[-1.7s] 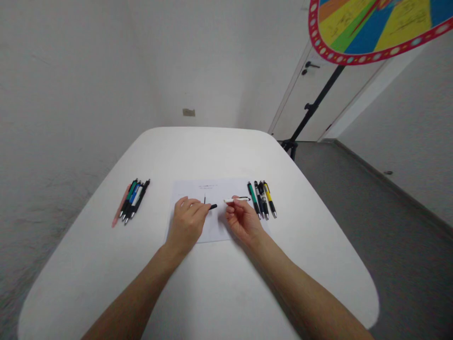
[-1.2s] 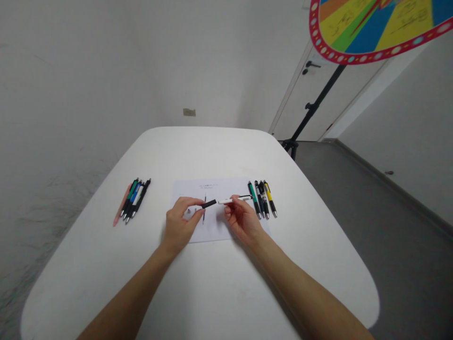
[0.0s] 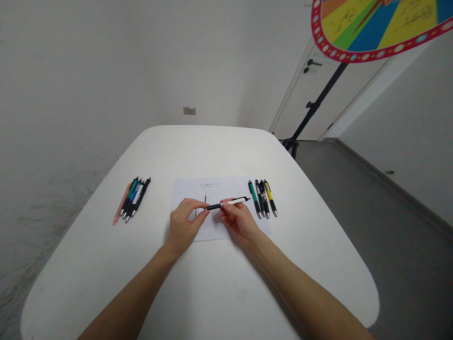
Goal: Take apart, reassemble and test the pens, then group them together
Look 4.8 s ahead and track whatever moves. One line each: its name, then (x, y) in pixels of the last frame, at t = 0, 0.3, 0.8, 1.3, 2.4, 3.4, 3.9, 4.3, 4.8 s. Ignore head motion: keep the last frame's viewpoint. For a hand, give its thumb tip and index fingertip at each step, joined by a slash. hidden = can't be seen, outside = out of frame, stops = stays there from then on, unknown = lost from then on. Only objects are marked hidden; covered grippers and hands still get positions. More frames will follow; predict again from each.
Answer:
white pen barrel with black clip: (231, 202) (231, 202) (235, 199) (235, 199) (239, 197) (240, 196) (233, 201) stops
black rubber pen grip: (214, 207) (213, 207) (218, 202) (220, 201) (225, 199) (226, 197) (216, 205) (214, 206) (218, 203)
thin ink refill: (205, 199) (205, 199) (205, 199) (216, 211) (199, 197) (203, 202) (207, 208) (208, 209) (208, 205)
left hand: (205, 209)/(207, 207) (205, 209)/(207, 208) (208, 215)/(203, 214) (206, 215)/(207, 216) (186, 201)/(186, 200) (189, 206)/(187, 205) (201, 209)/(198, 208) (202, 209)/(199, 211) (204, 211)/(198, 203)
right hand: (221, 203)/(223, 203) (220, 204)/(221, 204) (226, 200)/(228, 199) (227, 198)/(229, 200) (232, 195)/(234, 197) (233, 193)/(236, 196) (224, 201)/(225, 202) (223, 202)/(223, 203) (225, 200)/(227, 201)

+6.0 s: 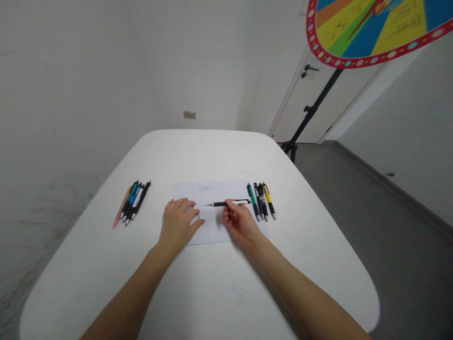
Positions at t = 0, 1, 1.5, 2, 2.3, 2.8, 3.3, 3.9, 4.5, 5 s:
black rubber pen grip: (219, 204) (219, 204) (217, 205) (217, 205) (216, 206) (214, 208) (212, 209) (217, 205) (215, 206) (211, 209)
small pen spring: hidden (195, 205) (199, 206) (201, 208) (201, 207) (204, 209) (205, 208) (207, 206) (205, 208) hidden
silver pen tip cone: (188, 213) (188, 213) (188, 213) (188, 213) (188, 213) (188, 213) (188, 213) (188, 213) (196, 208) (202, 211)
left hand: (200, 217)/(201, 214) (188, 202)/(191, 204) (192, 204)/(195, 205) (196, 206)/(199, 206) (195, 205)/(197, 205) (200, 209)/(201, 209) (203, 212)/(204, 211) (185, 209)/(189, 207) (195, 210)/(196, 207) (199, 212)/(199, 210)

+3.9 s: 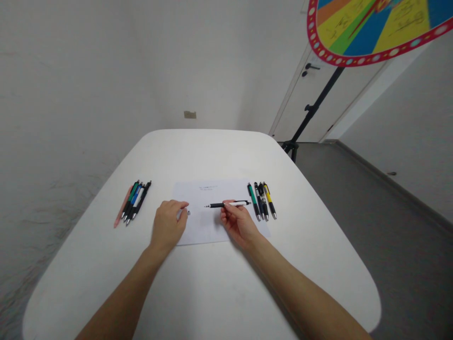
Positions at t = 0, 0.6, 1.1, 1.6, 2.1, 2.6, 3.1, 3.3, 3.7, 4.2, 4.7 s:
black rubber pen grip: (217, 205) (215, 206) (211, 208) (211, 210) (211, 210) (211, 211) (212, 209) (212, 209) (211, 210) stops
silver pen tip cone: (188, 212) (196, 208) (202, 211) (202, 212) (203, 212) (203, 213) (201, 211) (201, 211) (202, 212) stops
left hand: (185, 209)/(189, 207) (195, 209)/(196, 207) (200, 212)/(199, 210) (199, 214)/(202, 215) (200, 213)/(203, 213) (201, 213)/(203, 214) (204, 215)/(198, 202) (195, 209)/(199, 216) (202, 215)/(204, 215) (198, 211)/(200, 223) (199, 211)/(202, 223)
right hand: (223, 203)/(227, 204) (222, 204)/(224, 204) (219, 206)/(220, 207) (218, 206)/(221, 210) stops

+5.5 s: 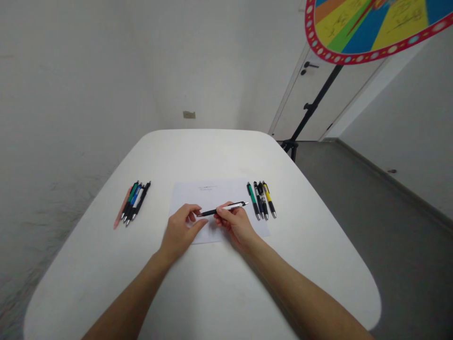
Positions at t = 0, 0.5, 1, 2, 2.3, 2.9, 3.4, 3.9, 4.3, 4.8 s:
white pen barrel with black clip: (225, 208) (225, 208) (232, 210) (239, 215) (240, 214) (235, 204) (208, 187) (200, 189) stops
black rubber pen grip: (209, 212) (209, 213) (222, 216) (226, 233) (227, 229) (223, 205) hidden hidden hidden hidden
silver pen tip cone: (199, 215) (202, 215) (214, 222) (220, 240) (221, 236) (213, 207) (187, 196) hidden hidden hidden
left hand: (202, 217)/(201, 211) (201, 216)/(201, 220) (205, 219)/(204, 218) (197, 216)/(197, 211) (198, 217)/(197, 212) (179, 210)/(171, 196) stops
right hand: (216, 208)/(219, 211) (217, 207)/(218, 211) (239, 190)/(236, 200) (253, 188)/(248, 216) (254, 189)/(249, 215) (240, 188)/(228, 202) (191, 191)/(197, 191) (187, 193)/(191, 194) stops

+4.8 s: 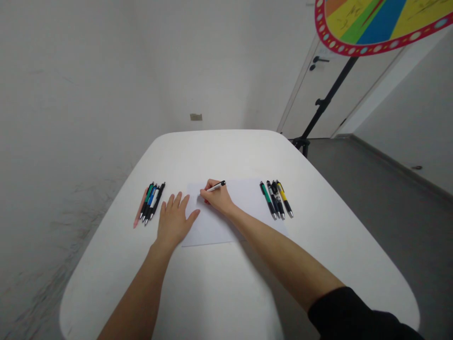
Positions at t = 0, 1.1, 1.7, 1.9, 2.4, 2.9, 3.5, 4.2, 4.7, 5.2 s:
white pen barrel with black clip: (214, 187) (270, 195) (284, 193) (278, 191) (268, 181) (265, 188) (274, 197) stops
black click pen: (157, 200) (157, 200) (157, 200) (157, 200) (157, 200) (157, 200) (157, 200) (159, 196) (195, 194) (233, 208)
right hand: (202, 192)/(206, 193) (276, 178)/(256, 201) (293, 180)/(276, 207) (282, 177)/(265, 194) (265, 188)/(264, 180) (266, 196)/(264, 195) (264, 194)/(265, 192) (256, 196)/(254, 194) (232, 207)/(231, 202) (229, 208)/(228, 209)

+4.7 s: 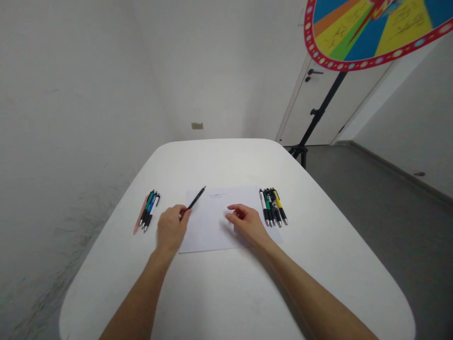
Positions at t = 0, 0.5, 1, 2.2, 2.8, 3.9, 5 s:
black click pen: (193, 202) (228, 216) (236, 219) (236, 218) (236, 217) (236, 217) (240, 211)
left hand: (187, 209)/(187, 211) (212, 224)/(211, 223) (215, 226)/(213, 226) (212, 222)/(214, 228) (212, 222)/(213, 225) (210, 220)/(212, 232) (197, 214)/(201, 214)
right hand: (227, 214)/(226, 210) (223, 216)/(223, 217) (219, 222)/(225, 222) (221, 220)/(226, 222) (223, 219)/(228, 221) (223, 218)/(227, 221) (229, 210)/(231, 212)

